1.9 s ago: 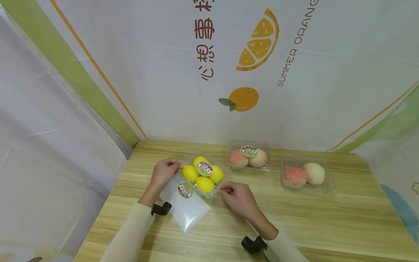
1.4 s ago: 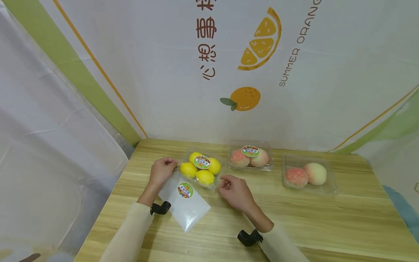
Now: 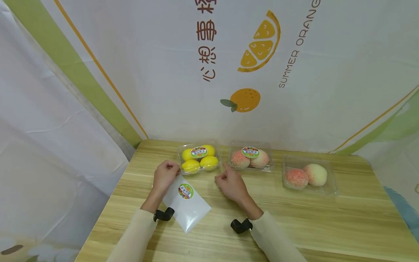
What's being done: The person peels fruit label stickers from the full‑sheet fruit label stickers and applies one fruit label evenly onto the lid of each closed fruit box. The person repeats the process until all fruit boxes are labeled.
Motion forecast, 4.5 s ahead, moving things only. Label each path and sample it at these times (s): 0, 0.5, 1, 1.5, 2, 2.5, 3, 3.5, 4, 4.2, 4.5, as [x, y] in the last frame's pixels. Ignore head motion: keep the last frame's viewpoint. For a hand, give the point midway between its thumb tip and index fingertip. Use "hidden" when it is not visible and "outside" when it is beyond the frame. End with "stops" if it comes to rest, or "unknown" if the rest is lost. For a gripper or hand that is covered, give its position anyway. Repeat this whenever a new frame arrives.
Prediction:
clear plastic box with a pink and a pale peach: [308, 176] [308, 176] [308, 176] [308, 176] [308, 176] [308, 176] [307, 177] [308, 177] [307, 181] [307, 183] [307, 187]
left hand: [175, 168] [175, 164] [208, 166] [244, 178] [268, 186] [275, 184] [281, 182] [283, 184] [282, 190] [281, 192] [281, 196]
right hand: [217, 169] [222, 177] [254, 178] [290, 173] [328, 174] [335, 175] [334, 174] [334, 176] [333, 180] [333, 181] [333, 184]

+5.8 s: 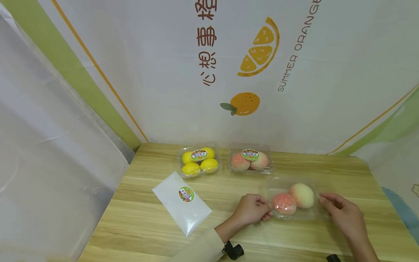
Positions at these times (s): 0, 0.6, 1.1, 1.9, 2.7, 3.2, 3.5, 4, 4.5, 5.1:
clear plastic box with a pink and a pale peach: [294, 199] [278, 199] [264, 197] [248, 195] stops
left hand: [269, 209] [252, 210] [238, 206] [220, 202] [204, 203] [175, 193] [167, 187] [168, 188] [169, 189] [171, 195]
right hand: [319, 195] [301, 197] [286, 194] [269, 193] stops

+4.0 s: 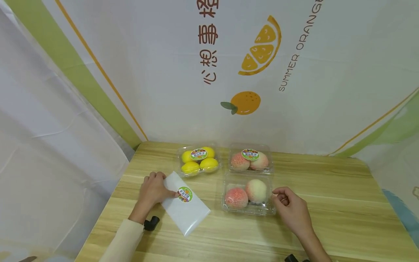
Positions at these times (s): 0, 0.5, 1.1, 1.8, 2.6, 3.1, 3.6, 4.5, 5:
white sticker backing sheet: [183, 203] [183, 204] [184, 205] [190, 210] [196, 197] [215, 196] [232, 203] [239, 190] [235, 193]
oval fruit label sticker: [185, 194] [185, 194] [184, 194] [191, 199] [203, 193] [222, 192] [237, 195] [248, 191] [248, 194]
left hand: [167, 187] [168, 188] [170, 194] [179, 198] [191, 192] [209, 192] [223, 194] [234, 191] [235, 195]
right hand: [270, 195] [270, 195] [270, 195] [270, 195] [271, 195] [270, 195] [271, 195] [253, 188] [242, 189]

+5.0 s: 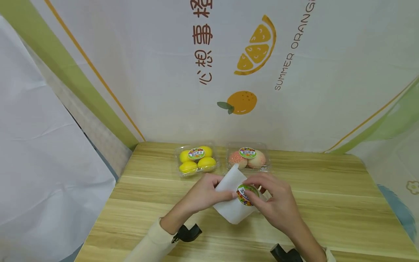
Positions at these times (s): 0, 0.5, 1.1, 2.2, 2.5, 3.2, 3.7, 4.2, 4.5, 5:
white sticker backing sheet: [234, 194] [234, 194] [232, 194] [231, 194] [231, 194] [230, 192] [227, 187] [223, 185] [221, 186] [218, 188]
left hand: [233, 195] [234, 192] [234, 192] [234, 191] [233, 190] [231, 190] [228, 189] [223, 186] [220, 184] [216, 183]
right hand: [241, 190] [240, 191] [239, 191] [241, 192] [241, 193] [241, 194] [242, 197] [244, 198] [245, 200] [249, 203]

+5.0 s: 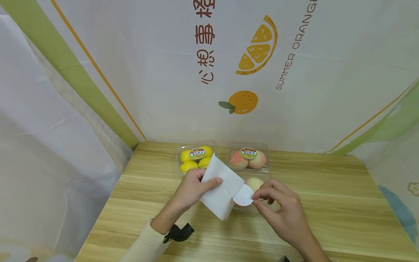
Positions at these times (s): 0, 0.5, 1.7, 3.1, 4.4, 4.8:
white sticker backing sheet: [219, 187] [219, 190] [196, 196] [192, 208] [202, 219] [202, 219]
oval fruit label sticker: [244, 195] [247, 201] [250, 196] stops
left hand: [217, 182] [214, 182] [197, 192] [184, 200] [171, 188] [176, 190]
right hand: [250, 202] [254, 202] [257, 200] stops

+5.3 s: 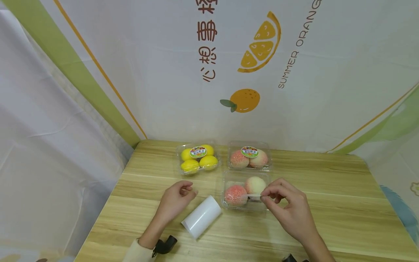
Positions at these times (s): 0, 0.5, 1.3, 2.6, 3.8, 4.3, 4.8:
oval fruit label sticker: [252, 195] [252, 192] [247, 189] [248, 185] stops
left hand: [191, 189] [213, 187] [235, 192] [234, 189] [235, 185] stops
right hand: [258, 197] [260, 194] [256, 191] [258, 183] stops

